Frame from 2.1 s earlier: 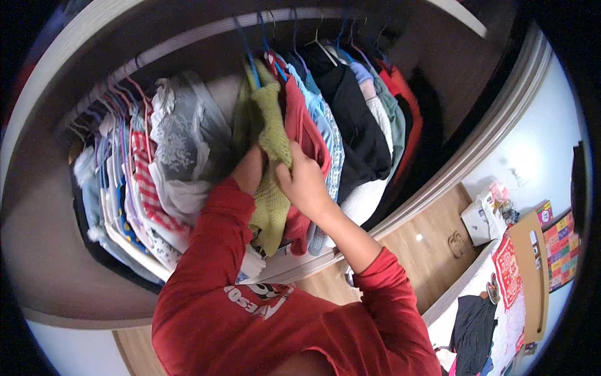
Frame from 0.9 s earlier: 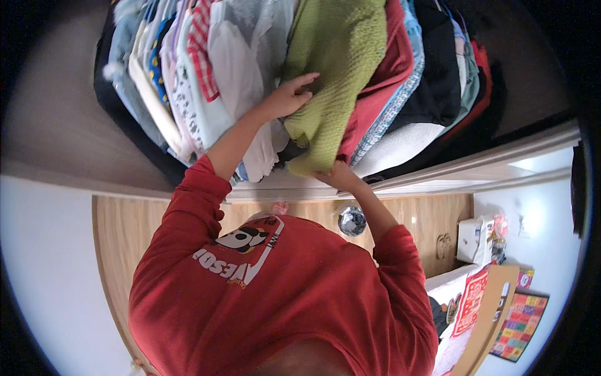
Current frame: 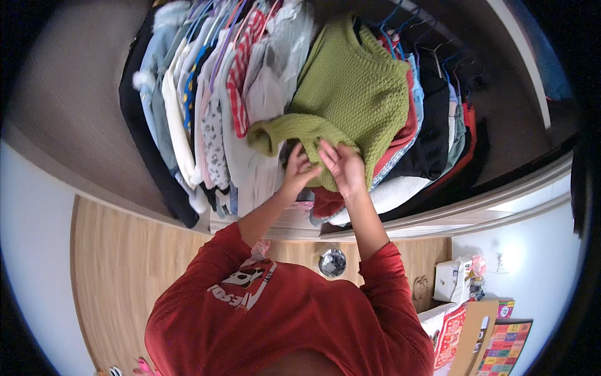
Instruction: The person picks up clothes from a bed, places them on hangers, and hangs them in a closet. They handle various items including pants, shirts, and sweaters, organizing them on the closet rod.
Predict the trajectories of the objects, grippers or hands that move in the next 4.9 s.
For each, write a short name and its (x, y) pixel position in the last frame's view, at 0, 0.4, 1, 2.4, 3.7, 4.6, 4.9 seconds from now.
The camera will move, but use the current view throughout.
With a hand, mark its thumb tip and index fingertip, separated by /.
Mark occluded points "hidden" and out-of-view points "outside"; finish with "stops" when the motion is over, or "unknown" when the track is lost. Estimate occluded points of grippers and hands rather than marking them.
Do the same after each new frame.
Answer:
left hand: (320, 169)/(307, 146) (323, 99)/(331, 97) (332, 54)/(337, 59) (351, 2)/(350, 2) outside (348, 40)/(337, 29) (335, 66)/(349, 63)
right hand: (340, 145)/(334, 142) (351, 160)/(358, 143) (360, 172)/(366, 168) (374, 150)/(380, 147) (370, 79)/(371, 70) (352, 72)/(361, 63) (349, 77)/(360, 70)

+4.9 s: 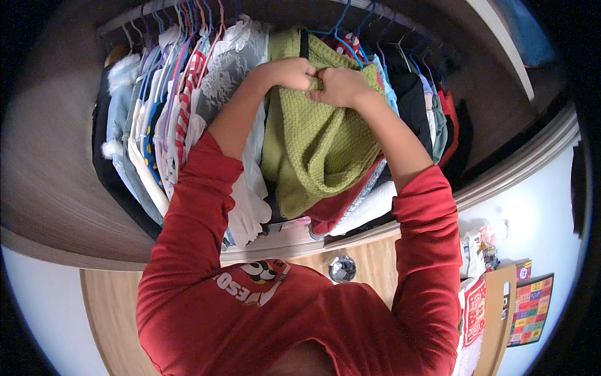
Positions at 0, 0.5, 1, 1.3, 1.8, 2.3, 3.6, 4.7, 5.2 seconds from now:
green knit sweater on blue hanger: (317, 132) (337, 127) (337, 135) (329, 139) (346, 140) (320, 126) (376, 157) (326, 141) (326, 168)
left hand: (297, 85)/(310, 78) (302, 85)/(322, 75) (288, 81)/(303, 64) (293, 93)/(308, 77) (275, 98)/(274, 99) (310, 29)/(301, 28) (296, 129)/(299, 117) (293, 167)/(287, 162) (306, 331)/(311, 323)
right hand: (312, 95)/(323, 84) (397, 151)/(394, 145) (328, 71)/(329, 67) (319, 84)/(314, 81) (316, 71)/(313, 68) (396, 173)/(387, 171) (338, 167)/(342, 165) (346, 325)/(346, 319) (347, 370)/(347, 366)

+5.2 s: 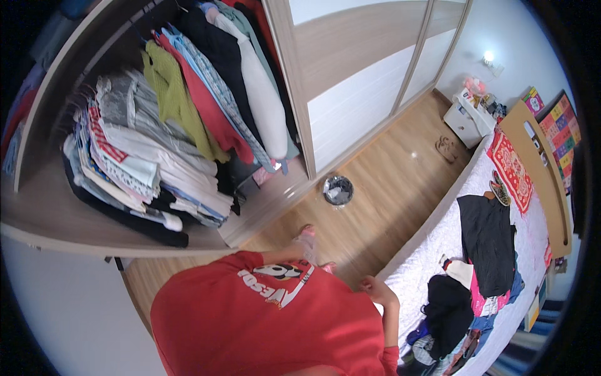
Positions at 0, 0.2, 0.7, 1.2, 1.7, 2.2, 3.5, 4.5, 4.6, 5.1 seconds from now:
black pants on pink hanger: (488, 243) (488, 243) (488, 243) (488, 243) (491, 245) (512, 247) (539, 211) (498, 183) (495, 180) (489, 158)
left hand: (308, 260)/(312, 251) (320, 260)/(319, 255) (358, 240)/(352, 238) (333, 227)/(327, 222) (367, 204)/(362, 206) (441, 203)/(438, 205) (531, 198)/(536, 200) (507, 134)/(508, 131) (507, 134)/(509, 131) (525, 107)/(521, 106)
right hand: (359, 286)/(361, 281) (362, 282)/(363, 278) (392, 276)/(391, 276) (439, 279)/(439, 277) (473, 294)/(471, 297) (502, 277)/(501, 278) (532, 265)/(532, 254) (521, 222)/(521, 218) (520, 216)/(521, 211) (542, 165)/(545, 158)

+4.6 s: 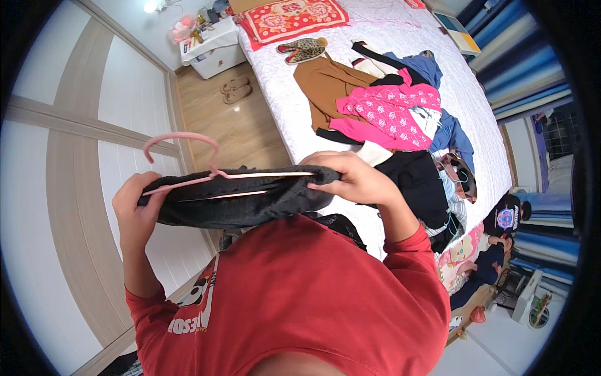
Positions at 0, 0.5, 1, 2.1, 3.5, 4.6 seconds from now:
black pants on pink hanger: (239, 197) (226, 139) (156, 116) (172, 281) (215, 362) (209, 348)
left hand: (162, 186)/(157, 180) (118, 114)/(123, 112) unknown
right hand: (314, 185)/(309, 172) (247, 70)/(241, 44) (79, 42)/(71, 14) outside outside outside

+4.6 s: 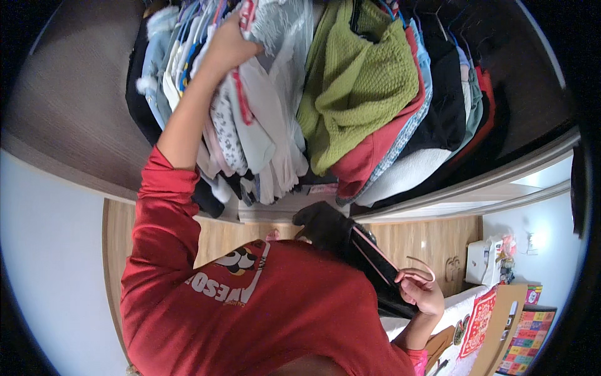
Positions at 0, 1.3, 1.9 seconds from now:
black pants on pink hanger: (357, 249) (331, 246) (323, 250)
white lace garment: (282, 80) (352, 25) (352, 25)
red and white checked top: (244, 85) (367, 67) (367, 67)
pale pink garment: (214, 146) (253, 121) (324, 117)
blue garment with yellow dots: (188, 61) (232, 104) (308, 71)
left hand: (262, 43)/(255, 11) (255, 31)/(232, 10) (273, 28)/(252, 2)
right hand: (404, 282)/(399, 279) (388, 280)/(381, 277) (373, 279)/(367, 277)

